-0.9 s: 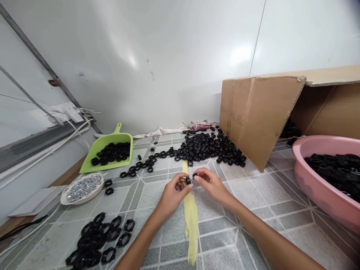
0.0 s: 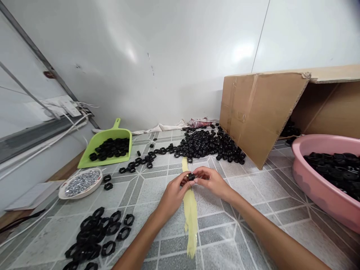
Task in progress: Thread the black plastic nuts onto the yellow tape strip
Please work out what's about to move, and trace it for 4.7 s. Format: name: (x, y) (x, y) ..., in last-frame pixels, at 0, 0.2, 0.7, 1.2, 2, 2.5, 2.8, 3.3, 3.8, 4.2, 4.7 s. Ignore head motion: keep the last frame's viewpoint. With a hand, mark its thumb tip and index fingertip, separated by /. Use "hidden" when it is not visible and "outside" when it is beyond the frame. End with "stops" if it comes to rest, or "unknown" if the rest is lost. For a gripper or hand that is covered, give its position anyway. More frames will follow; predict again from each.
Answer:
left hand: (193, 181)/(194, 174) (192, 180)/(194, 173) (188, 174)/(191, 183) (189, 175)/(192, 183) (195, 180)/(193, 172) (195, 181)/(193, 173) (195, 181)/(193, 174) (194, 180)/(192, 172) (194, 180)/(192, 173) (196, 181)/(194, 174) (197, 186)/(194, 174)
right hand: (194, 179)/(193, 175) (195, 179)/(192, 175) (196, 181)/(189, 178) (193, 180)/(191, 177) (195, 177)/(194, 175) (197, 170)/(200, 183) (195, 174)/(198, 181) (197, 170)/(197, 180) (195, 176)/(196, 180) (197, 172)/(199, 183) (192, 177)/(192, 179)

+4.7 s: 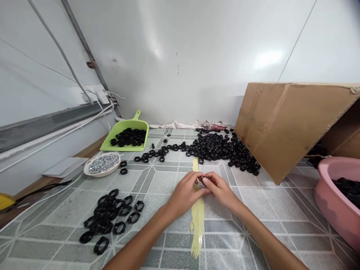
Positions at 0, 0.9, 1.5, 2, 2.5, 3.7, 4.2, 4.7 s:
black plastic ring: hidden (173, 163) (173, 163) (201, 176) (205, 180) stops
small black plastic nut: hidden hidden (243, 168) (218, 172) (208, 180) stops
left hand: (208, 188)/(206, 175) (175, 164)/(173, 159) (175, 165)/(172, 161) (203, 180)/(202, 171) (205, 186)/(206, 177) (205, 180)/(208, 178) (206, 179)/(209, 183) (205, 178)/(206, 188)

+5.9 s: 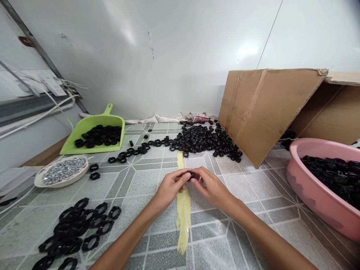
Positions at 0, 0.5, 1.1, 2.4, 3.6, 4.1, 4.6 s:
black plastic ring: (191, 175) (190, 175) (190, 176) (193, 172) (190, 177) (194, 182) (194, 175)
left hand: (190, 174)/(193, 172) (190, 174)/(188, 176) (190, 173)/(187, 178) (192, 177)/(190, 166) (194, 180)/(197, 170) (197, 188)/(196, 177) (176, 174)/(177, 163)
right hand: (194, 179)/(189, 176) (193, 178)/(191, 178) (193, 177)/(192, 175) (195, 174)/(197, 177) (195, 174)/(199, 189) (194, 176)/(200, 193) (192, 178)/(194, 172)

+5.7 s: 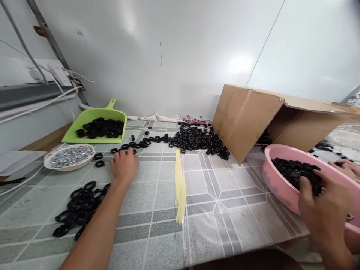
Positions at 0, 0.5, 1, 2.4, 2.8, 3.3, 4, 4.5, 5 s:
black plastic ring: hidden (174, 161) (176, 162) (172, 161) (180, 164) (183, 165) (184, 167) stops
small black plastic nut: hidden hidden hidden (185, 149) (190, 160) (189, 163) (186, 167) stops
left hand: (135, 154)/(131, 151) (174, 162)/(173, 155) (179, 163)/(180, 159) (179, 161)/(176, 161) (184, 166)/(186, 160) (188, 171)/(184, 162) (188, 173)/(186, 167) stops

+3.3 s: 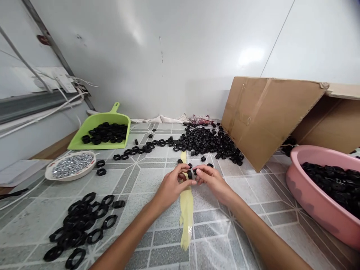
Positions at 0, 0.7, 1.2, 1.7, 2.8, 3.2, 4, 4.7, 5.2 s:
left hand: (195, 182)/(191, 170) (195, 184)/(193, 175) (196, 184)/(193, 175) (193, 183)/(192, 175) (193, 177)/(193, 172) (194, 176)/(194, 169) (190, 171)/(191, 167) (193, 177)/(194, 169) (194, 176)/(195, 170)
right hand: (197, 171)/(194, 170) (194, 180)/(193, 174) (197, 171)/(197, 182) (194, 175)/(194, 179) (196, 172)/(196, 175) (195, 173)/(193, 172) stops

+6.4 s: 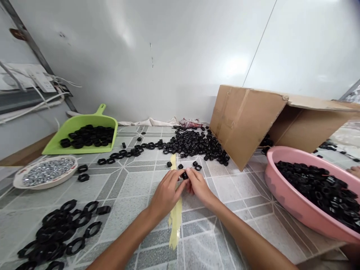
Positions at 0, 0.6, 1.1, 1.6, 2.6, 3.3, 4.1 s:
black plastic ring: (184, 175) (187, 170) (247, 194) hidden hidden hidden hidden
black plastic ring: hidden hidden hidden hidden (119, 154) (153, 159) (178, 167)
left hand: (185, 180)/(187, 172) (167, 167)/(169, 164) (171, 175)/(173, 164) (165, 173)/(172, 167) (132, 160)/(130, 151) (159, 156)/(155, 154) (178, 172)/(178, 161)
right hand: (187, 168)/(185, 179) (186, 173)/(187, 171) (240, 202)/(243, 183) (232, 180)/(232, 175) (176, 173)/(175, 171) (180, 172)/(177, 170) (185, 170)/(183, 166)

